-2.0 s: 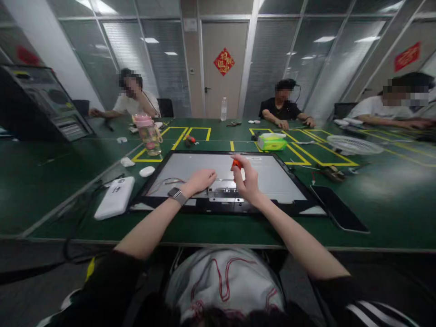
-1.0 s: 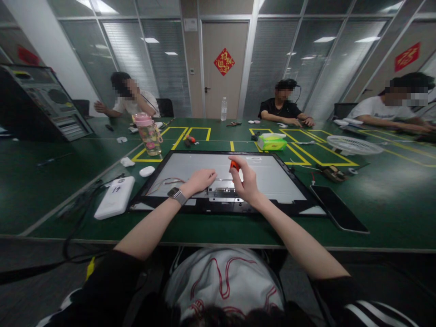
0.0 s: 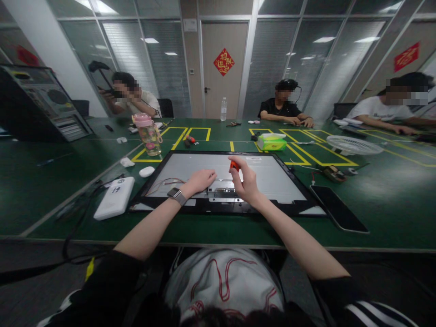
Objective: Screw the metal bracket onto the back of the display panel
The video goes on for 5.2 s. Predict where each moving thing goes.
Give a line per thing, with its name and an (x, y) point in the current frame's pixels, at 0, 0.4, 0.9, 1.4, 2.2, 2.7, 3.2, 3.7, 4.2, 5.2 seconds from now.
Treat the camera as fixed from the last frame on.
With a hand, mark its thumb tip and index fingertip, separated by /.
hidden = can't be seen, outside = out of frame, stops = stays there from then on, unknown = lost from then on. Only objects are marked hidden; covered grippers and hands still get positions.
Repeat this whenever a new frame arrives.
right hand: (233, 171)/(228, 159) (228, 173)/(225, 162) (235, 170)/(232, 157) (240, 160)/(235, 157) (249, 159)/(241, 154) stops

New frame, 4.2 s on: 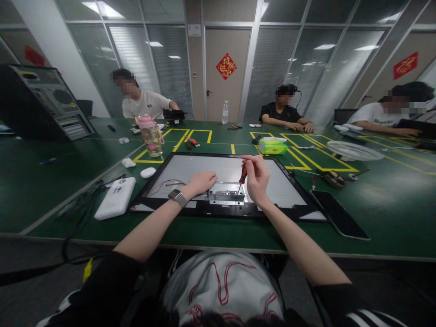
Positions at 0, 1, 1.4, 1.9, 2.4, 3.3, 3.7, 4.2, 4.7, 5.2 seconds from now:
right hand: (248, 162)/(241, 159) (249, 163)/(241, 158) (247, 163)/(241, 160) (248, 163)/(242, 157) (252, 163)/(243, 160) (252, 163)/(243, 160) (248, 162)/(243, 159) (243, 166)/(243, 165) (238, 169)/(237, 164) (238, 169)/(236, 163)

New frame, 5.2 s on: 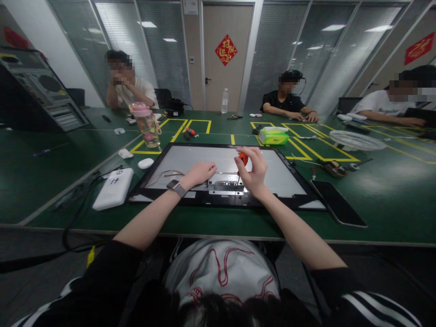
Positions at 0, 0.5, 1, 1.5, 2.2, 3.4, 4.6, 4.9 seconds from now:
right hand: (238, 158)/(236, 152) (239, 157)/(236, 151) (240, 154)/(237, 151) (242, 150)/(232, 145) (243, 151)/(238, 150) (247, 145)/(242, 146) (248, 144)/(245, 150) (250, 142)/(242, 150)

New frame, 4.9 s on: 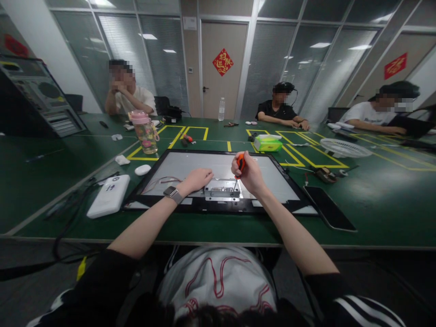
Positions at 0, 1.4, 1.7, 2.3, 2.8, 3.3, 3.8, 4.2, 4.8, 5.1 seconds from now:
right hand: (245, 150)/(238, 158) (246, 149)/(238, 153) (238, 156)/(239, 155) (242, 152)/(234, 156) (247, 148)/(237, 160) (249, 147)/(237, 160) (244, 150)/(234, 161) (241, 153)/(236, 152) stops

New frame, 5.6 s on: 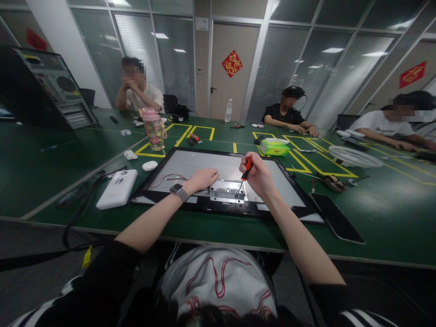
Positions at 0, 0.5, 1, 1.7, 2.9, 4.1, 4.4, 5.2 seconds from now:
right hand: (252, 154)/(248, 157) (252, 153)/(244, 160) (259, 149)/(245, 168) (264, 148)/(248, 163) (251, 154)/(243, 153) (257, 149)/(244, 161) (256, 151)/(247, 163) (259, 149)/(245, 165)

